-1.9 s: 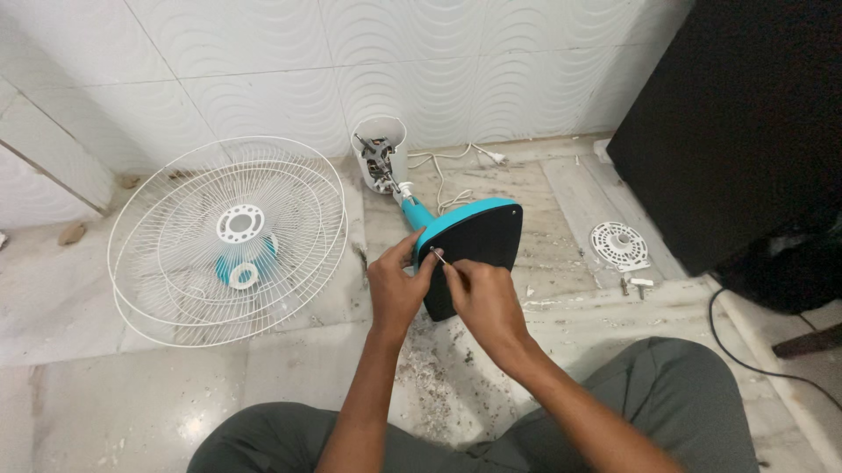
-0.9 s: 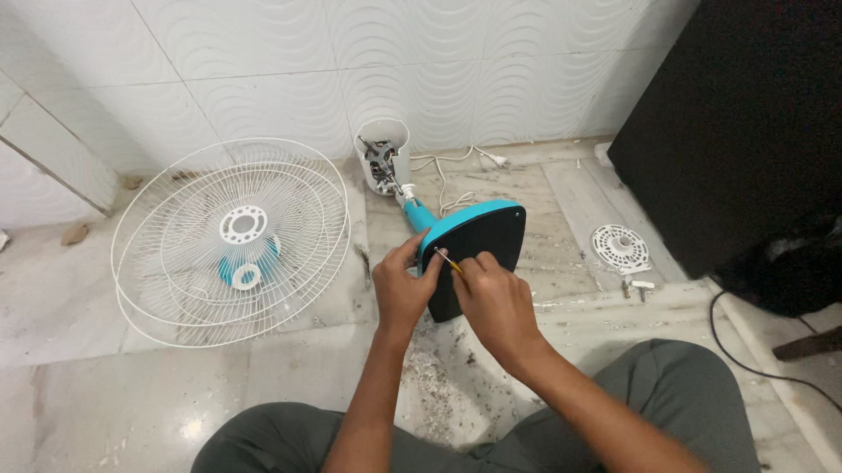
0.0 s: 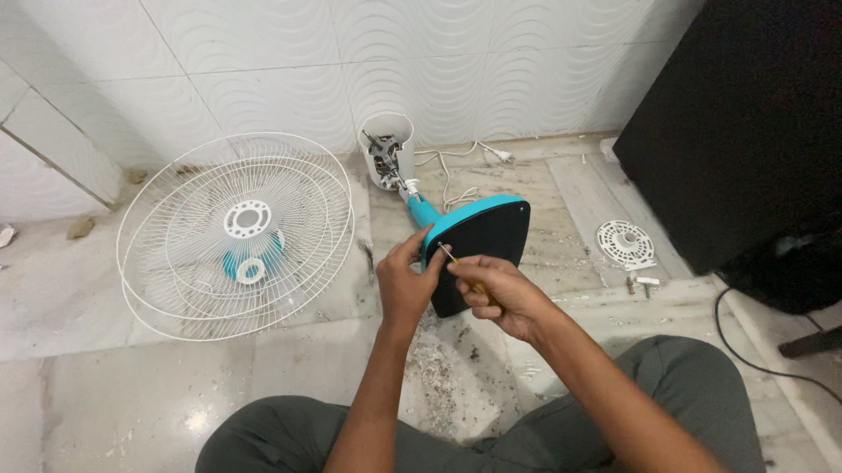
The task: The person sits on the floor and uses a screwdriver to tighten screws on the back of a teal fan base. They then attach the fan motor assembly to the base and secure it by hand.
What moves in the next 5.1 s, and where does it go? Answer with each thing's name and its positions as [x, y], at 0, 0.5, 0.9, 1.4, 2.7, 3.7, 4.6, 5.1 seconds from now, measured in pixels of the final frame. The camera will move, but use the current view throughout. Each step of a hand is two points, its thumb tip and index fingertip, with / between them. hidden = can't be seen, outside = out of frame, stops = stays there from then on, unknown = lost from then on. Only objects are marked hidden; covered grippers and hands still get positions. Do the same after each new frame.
teal fan base with black bottom and motor: [476, 239] [476, 236] [476, 237] [478, 240] [481, 232] [481, 232] [476, 239] [456, 244]
yellow-handled screwdriver: [460, 269] [457, 257] [454, 259] [459, 265] [464, 248] [460, 247] [492, 274] [607, 272]
left hand: [446, 248]/[429, 225] [446, 247]/[430, 223] [444, 246]/[430, 223] [447, 248]/[434, 223] [455, 255]/[437, 225] [455, 253]/[440, 224] [455, 266]/[437, 245] [447, 317]/[423, 332]
right hand: [459, 268]/[460, 269] [463, 268]/[465, 262] [453, 269]/[457, 268] [451, 267]/[456, 257] [474, 261]/[472, 251] [472, 266]/[471, 257] [491, 285]/[501, 279] [602, 278]/[603, 283]

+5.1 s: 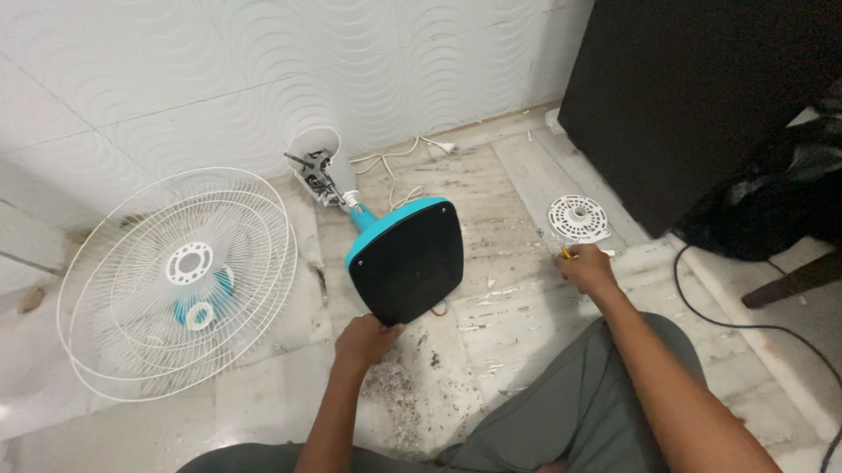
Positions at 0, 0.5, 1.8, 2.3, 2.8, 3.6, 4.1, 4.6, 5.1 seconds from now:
yellow-handled screwdriver: [566, 254] [559, 231] [476, 277] [478, 278] [474, 280] [478, 300] stops
left hand: [402, 328]/[382, 346] [404, 324]/[392, 348] [408, 301]/[392, 288] [407, 299]/[391, 285] [407, 303]/[393, 292] [407, 300]/[389, 284] stops
right hand: [561, 261]/[564, 265] [550, 239]/[554, 233] [467, 285]/[469, 282] [463, 286]/[467, 281] [460, 283]/[467, 281] [476, 306]/[481, 299] [473, 302]/[478, 298] [477, 295]/[473, 308] [475, 307]/[483, 306]

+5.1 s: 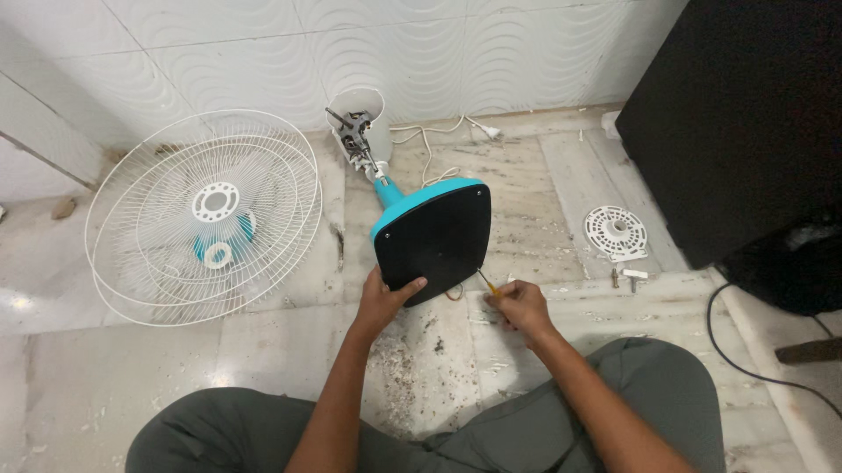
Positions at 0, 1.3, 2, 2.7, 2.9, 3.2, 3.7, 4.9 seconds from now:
left hand: [425, 280]/[411, 261] [424, 280]/[409, 261] [425, 280]/[408, 255] [427, 280]/[409, 257] [426, 281]/[409, 258] [427, 280]/[408, 257] [431, 289]/[411, 265] [432, 292]/[416, 278]
right hand: [489, 298]/[498, 299] [495, 294]/[502, 294] [498, 284]/[486, 301] [499, 283]/[503, 291] [501, 280]/[496, 299] [501, 276]/[495, 296] [495, 283]/[507, 286] [493, 282]/[506, 285]

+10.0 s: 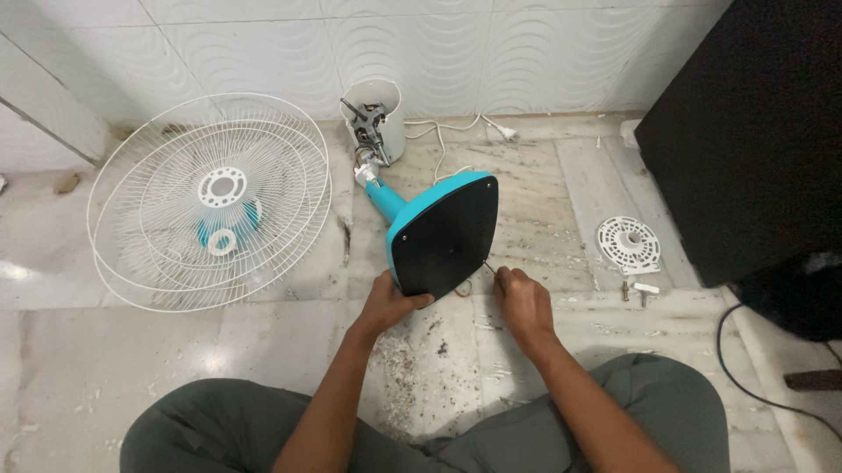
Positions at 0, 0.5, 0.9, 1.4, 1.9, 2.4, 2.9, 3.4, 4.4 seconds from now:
small silver screw: [484, 261] [484, 260] [485, 261] [484, 259] [485, 261] [484, 261] [484, 259] [484, 259] [500, 270]

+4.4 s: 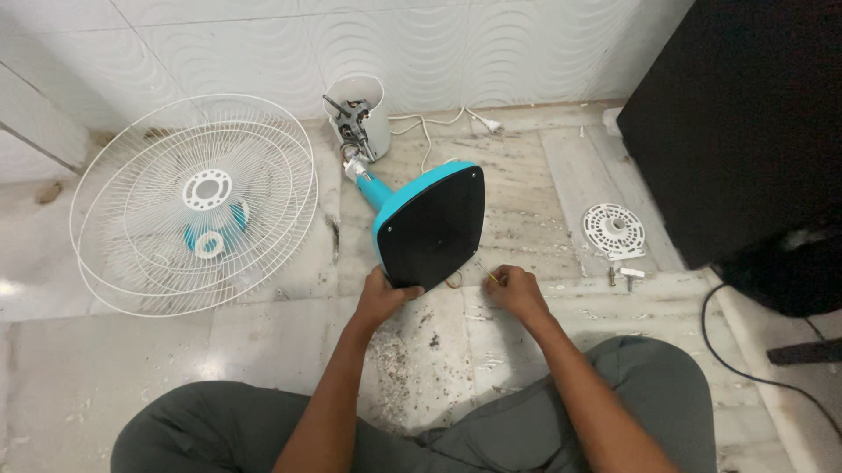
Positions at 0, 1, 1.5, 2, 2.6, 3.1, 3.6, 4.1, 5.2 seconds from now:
teal fan base with black bottom and motor: [428, 218] [435, 223] [431, 225] [440, 227] [443, 225] [451, 223] stops
yellow-handled screwdriver: [493, 277] [550, 270] [552, 269] [552, 269] [552, 269] [552, 269] [552, 269] [552, 269] [515, 273]
right hand: [486, 281]/[494, 278] [547, 267]/[549, 254] [572, 241]/[566, 238] [568, 245]/[564, 235] [425, 311]/[420, 303] [429, 307]/[426, 304] [426, 305]/[428, 299] [429, 304]/[431, 300] [510, 281]/[524, 281]

